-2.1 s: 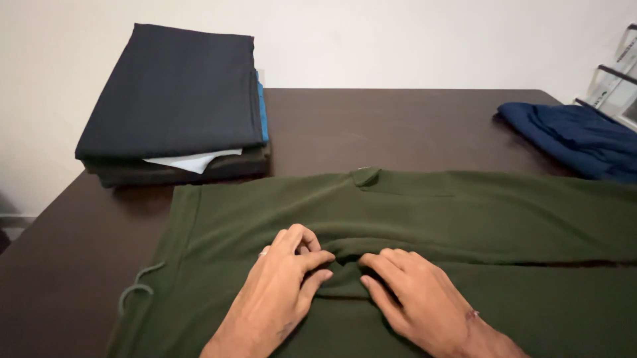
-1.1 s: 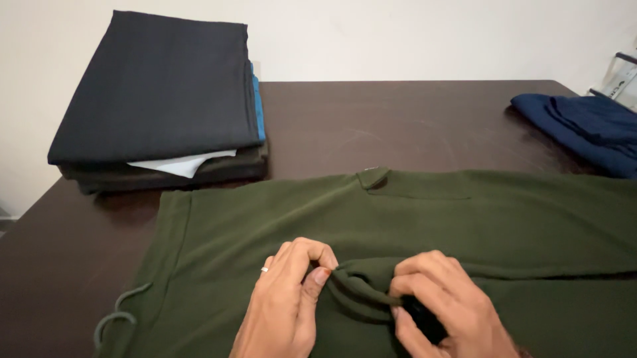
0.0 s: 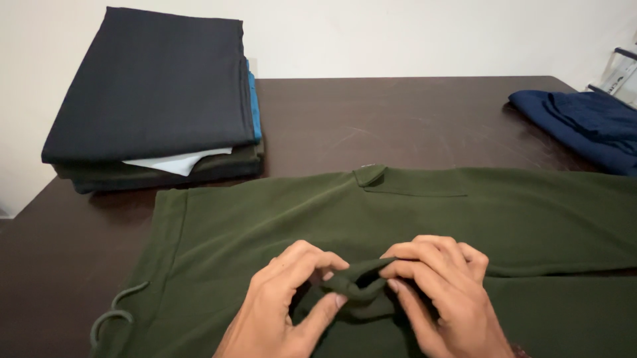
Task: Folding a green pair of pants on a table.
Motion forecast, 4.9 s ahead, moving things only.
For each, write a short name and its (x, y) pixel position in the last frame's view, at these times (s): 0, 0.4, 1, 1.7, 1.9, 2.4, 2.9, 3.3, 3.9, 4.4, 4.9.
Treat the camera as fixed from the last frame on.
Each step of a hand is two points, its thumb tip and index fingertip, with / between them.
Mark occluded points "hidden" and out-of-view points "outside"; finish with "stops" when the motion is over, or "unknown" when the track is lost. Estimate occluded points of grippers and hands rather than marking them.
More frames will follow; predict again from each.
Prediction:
green cargo pants: (378, 259) (381, 258) (394, 261) (414, 270) stops
left hand: (338, 301)/(339, 268) (324, 270)/(316, 255) (349, 332)/(335, 273) outside/(369, 321) outside/(364, 324) outside/(348, 325) (344, 339)/(346, 320) (324, 255)/(302, 215) (387, 243)/(377, 218) (432, 245)/(432, 209) (403, 240)/(413, 216)
right hand: (393, 287)/(390, 272) (410, 264)/(410, 256) (493, 352)/(481, 311) outside/(551, 311) outside/(562, 315) outside outside (625, 243)/outside (538, 225)/(545, 199) (557, 219)/(559, 185) (609, 213)/(625, 187)

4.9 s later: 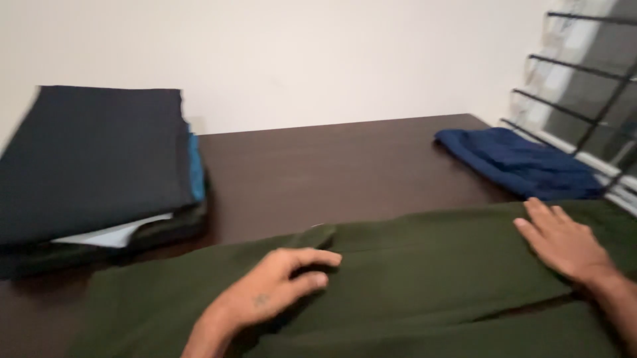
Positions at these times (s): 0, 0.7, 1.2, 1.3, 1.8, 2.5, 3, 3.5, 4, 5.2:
green cargo pants: (363, 303) (363, 303) (338, 301) (336, 303) (343, 303) (348, 306) stops
left hand: (324, 284)/(336, 257) (226, 285)/(211, 237) (115, 279)/(128, 266) (106, 282)/(120, 268) (133, 286)/(135, 273) (223, 290)/(171, 256) (265, 284)/(228, 238) (329, 310)/(317, 257) (330, 314)/(320, 257) (323, 299)/(320, 254)
right hand: (521, 228)/(531, 202) (521, 222)/(517, 201) (520, 235)/(509, 214) (520, 236)/(508, 215) (512, 236)/(506, 215) (512, 226)/(508, 206) (505, 222)/(519, 202) (420, 261)/(411, 225) (518, 230)/(518, 206) (535, 224)/(547, 206)

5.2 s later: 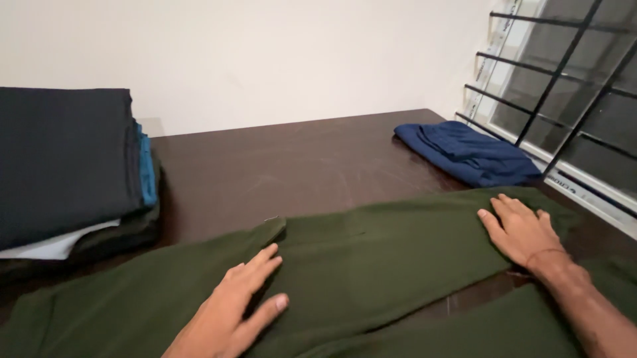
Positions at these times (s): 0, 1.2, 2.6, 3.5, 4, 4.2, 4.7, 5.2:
green cargo pants: (323, 303) (323, 303) (323, 303) (297, 345) (308, 343) (312, 342) (302, 299) (300, 315)
left hand: (282, 306)/(279, 260) outside outside outside outside outside (48, 251)/(44, 265) outside/(135, 355)
right hand: (482, 217)/(492, 200) (534, 347)/(516, 288) outside (589, 327)/(534, 280) (615, 285)/(592, 258) unknown

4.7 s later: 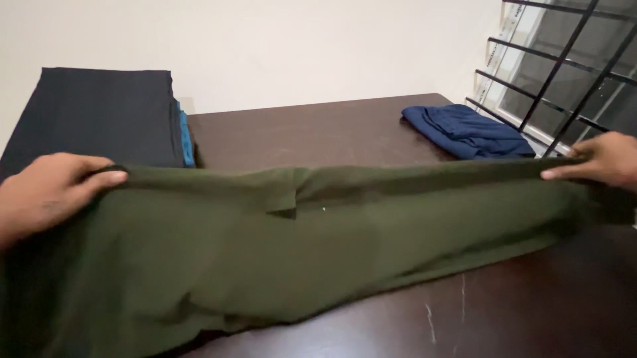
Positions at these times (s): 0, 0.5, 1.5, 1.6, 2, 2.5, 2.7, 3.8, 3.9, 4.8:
green cargo pants: (318, 239) (316, 238) (302, 258) (294, 260) (284, 263) (279, 268) (284, 273) (310, 257) (318, 254) (317, 260)
left hand: (132, 178)/(126, 191) (215, 250)/(199, 248) outside/(231, 337) (232, 351)/(217, 338) (163, 305)/(149, 283) (37, 315)/outside (22, 312)/outside (249, 305)/(220, 259) (249, 294)/(222, 254) (239, 317)/(233, 305)
right hand: (549, 182)/(569, 174) (434, 221)/(436, 204) (428, 248)/(423, 226) (390, 273)/(395, 253) (276, 345)/(275, 330) (229, 337)/(275, 348) outside (431, 200)/(432, 213) (458, 188)/(457, 207) (559, 205)/(566, 205)

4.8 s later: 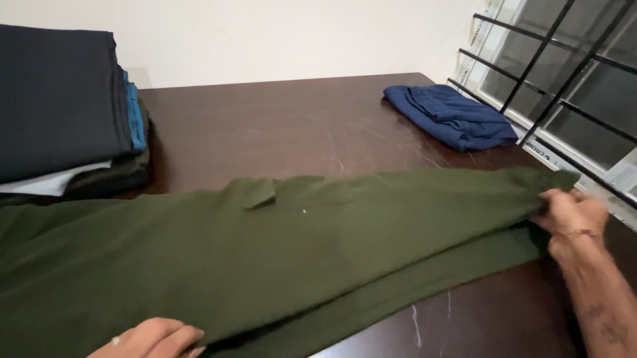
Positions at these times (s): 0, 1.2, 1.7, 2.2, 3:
green cargo pants: (289, 264) (303, 247) (309, 262) (312, 261) (321, 278)
left hand: (195, 336)/(187, 322) (215, 303)/(226, 268) unknown
right hand: (542, 201)/(549, 201) (589, 182)/(598, 159) (567, 212)/(575, 182) (593, 212)/(626, 185) (588, 218)/(624, 193)

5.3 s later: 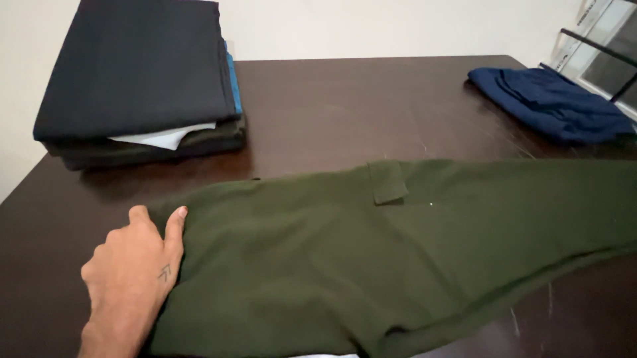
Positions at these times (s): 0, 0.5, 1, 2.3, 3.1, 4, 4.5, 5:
green cargo pants: (398, 254) (403, 258) (401, 251) (366, 243) (365, 243) (364, 251) (394, 245) (394, 245)
left hand: (180, 214)/(143, 235) (181, 214)/(144, 237) (143, 234)/(138, 253) (167, 236)/(193, 254) (140, 215)/(114, 200) (122, 210)/(98, 214) (271, 244)/(218, 186) (239, 242)/(195, 182)

